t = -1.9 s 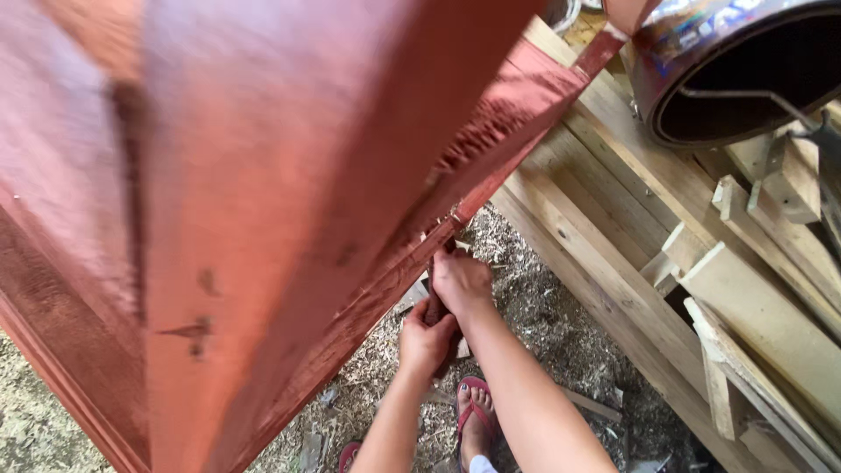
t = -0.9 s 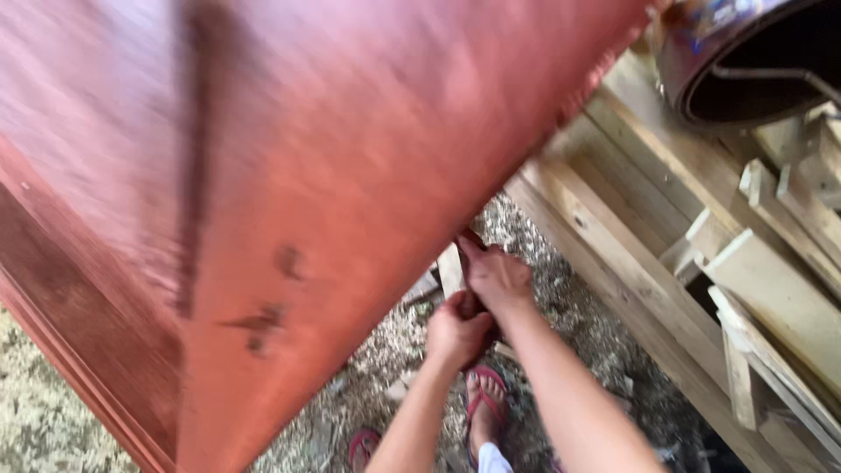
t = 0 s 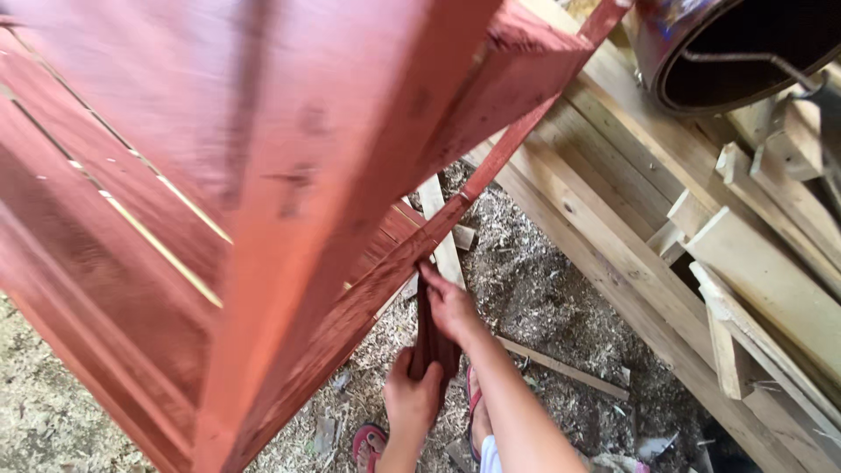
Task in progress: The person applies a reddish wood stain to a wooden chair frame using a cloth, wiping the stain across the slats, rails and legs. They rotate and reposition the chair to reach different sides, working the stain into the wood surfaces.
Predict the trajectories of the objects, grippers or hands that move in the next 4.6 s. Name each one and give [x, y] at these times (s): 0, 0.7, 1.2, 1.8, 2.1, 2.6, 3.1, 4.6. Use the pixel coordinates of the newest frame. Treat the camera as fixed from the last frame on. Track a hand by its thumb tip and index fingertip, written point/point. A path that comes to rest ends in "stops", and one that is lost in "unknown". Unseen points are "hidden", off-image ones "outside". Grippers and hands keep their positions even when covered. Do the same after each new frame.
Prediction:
reddish-brown stained cloth: [432, 339] [326, 439] [431, 338] [440, 299] [416, 280] [423, 288] [434, 269] [417, 326]
left hand: [434, 365]/[415, 349] [373, 448]/[333, 420] [432, 367]/[414, 339] [447, 310]/[435, 297] [426, 293]/[414, 277] [432, 299]/[417, 283] [441, 284]/[424, 270] [412, 317]/[414, 307]
right hand: [428, 288]/[418, 263] [320, 410]/[293, 389] [433, 291]/[426, 272] [437, 262]/[421, 228] [420, 247]/[412, 213] [416, 256]/[399, 231] [428, 232]/[411, 210] [397, 286]/[382, 265]

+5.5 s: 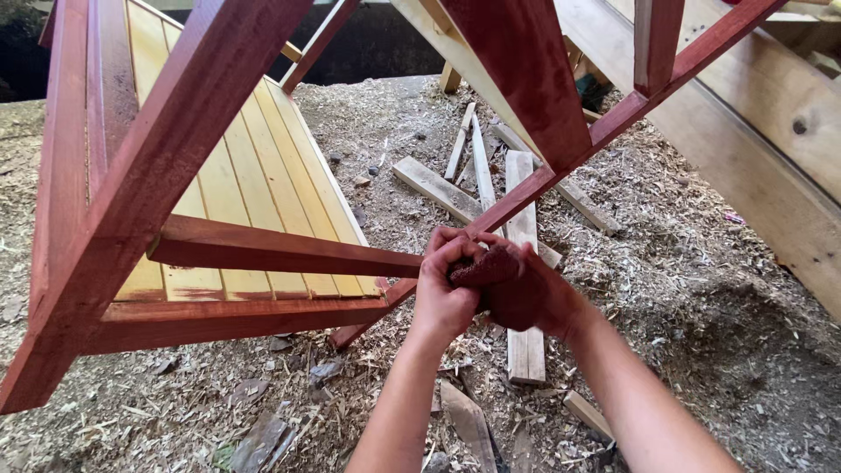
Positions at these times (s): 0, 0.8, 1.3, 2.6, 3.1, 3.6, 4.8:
reddish-brown stained cloth: [499, 281] [446, 246] [433, 244] [479, 217] [523, 187] [437, 282] [392, 295]
left hand: [484, 279]/[488, 262] [418, 270]/[421, 255] [387, 301]/[385, 285] [402, 299]/[398, 289] [394, 312]/[395, 303] [348, 288]/[358, 282] [355, 301]/[362, 294]
right hand: [525, 251]/[484, 241] [454, 268]/[433, 249] [441, 279]/[423, 253] [475, 250]/[466, 216] [519, 226]/[522, 178] [445, 311]/[435, 284] [397, 326]/[385, 277]

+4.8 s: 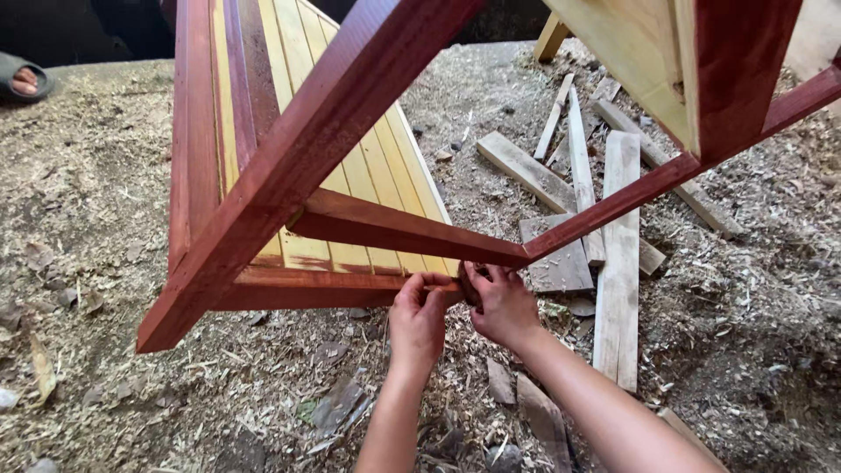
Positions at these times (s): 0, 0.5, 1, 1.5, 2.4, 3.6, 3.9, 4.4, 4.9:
reddish-brown stained cloth: [472, 282] [576, 265] [534, 238] [540, 248] [543, 268] hidden hidden hidden hidden
left hand: [440, 287]/[448, 281] [454, 262]/[462, 255] [449, 283]/[458, 275] [467, 278]/[473, 272] [460, 280]/[468, 278] unknown
right hand: [474, 315]/[466, 263] [595, 279]/[581, 233] [541, 265]/[518, 227] [555, 281]/[531, 254] [546, 263]/[585, 256] unknown

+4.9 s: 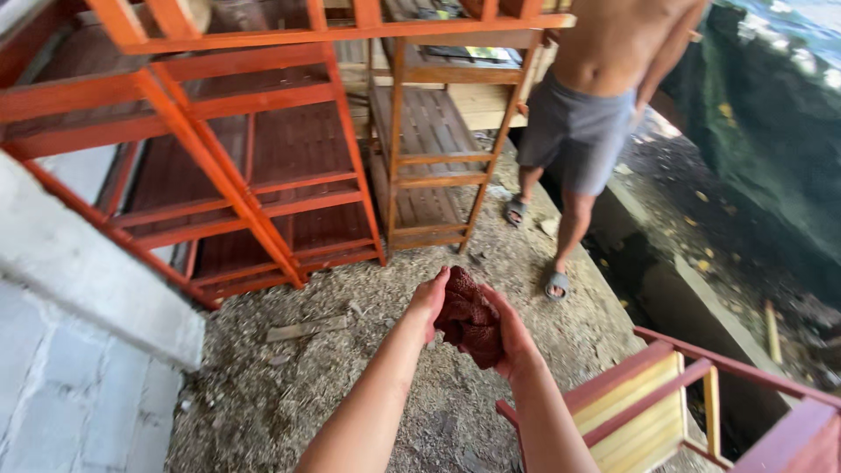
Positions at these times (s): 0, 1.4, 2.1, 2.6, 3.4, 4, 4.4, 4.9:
reddish-brown stained cloth: [468, 318] [249, 225] [389, 341] [495, 462] outside outside outside outside
left hand: [446, 267]/[459, 283] [240, 196]/[239, 179] [380, 301]/[391, 314] [508, 414]/[506, 427] outside outside outside outside
right hand: [485, 289]/[466, 292] [248, 210]/[257, 199] [395, 322]/[394, 315] [511, 448]/[513, 433] outside outside outside outside

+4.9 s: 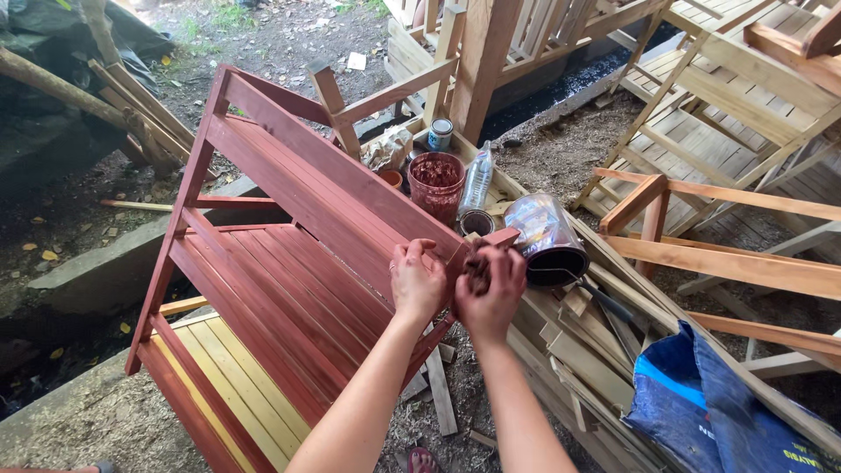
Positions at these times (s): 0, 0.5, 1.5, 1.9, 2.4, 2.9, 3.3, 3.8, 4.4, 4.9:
reddish-brown stained cloth: [476, 272] [471, 283] [425, 362] [416, 280] [263, 379] outside outside [274, 399] [240, 406] [172, 450]
left hand: [434, 263]/[429, 245] [412, 262]/[420, 240] [410, 248]/[406, 242] [386, 243]/[395, 241] [236, 342]/[267, 343] [143, 431]/[172, 428] [192, 444]/[170, 427] [226, 396]/[258, 376] [221, 385]/[235, 370] [121, 457]/[115, 421]
right hand: [464, 274]/[480, 250] [465, 279]/[484, 261] [416, 359]/[429, 335] [410, 276]/[431, 253] [253, 366]/[266, 340] [182, 442]/[163, 425] outside/[171, 457] [274, 391]/[279, 358] [229, 402]/[230, 370] [233, 419]/[240, 397]

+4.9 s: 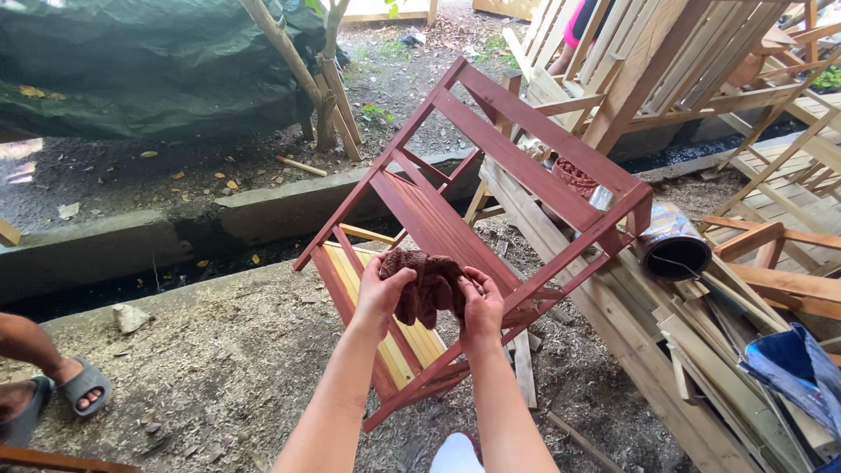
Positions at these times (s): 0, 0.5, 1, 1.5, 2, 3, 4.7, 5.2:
reddish-brown stained cloth: [426, 282] [416, 281] [423, 258] [402, 251] [354, 247] [389, 324] [348, 330] [371, 386]
left hand: [412, 268]/[400, 252] [401, 267]/[428, 232] [389, 261]/[394, 265] [391, 227]/[398, 243] [360, 225]/[353, 220] [401, 292]/[404, 307] [315, 313]/[320, 314] [323, 312]/[332, 313]
right hand: [464, 276]/[466, 267] [409, 295]/[418, 262] [439, 260]/[452, 248] [395, 257]/[414, 242] [363, 268]/[375, 260] [419, 320]/[411, 314] [346, 334]/[357, 328] [367, 378]/[371, 390]

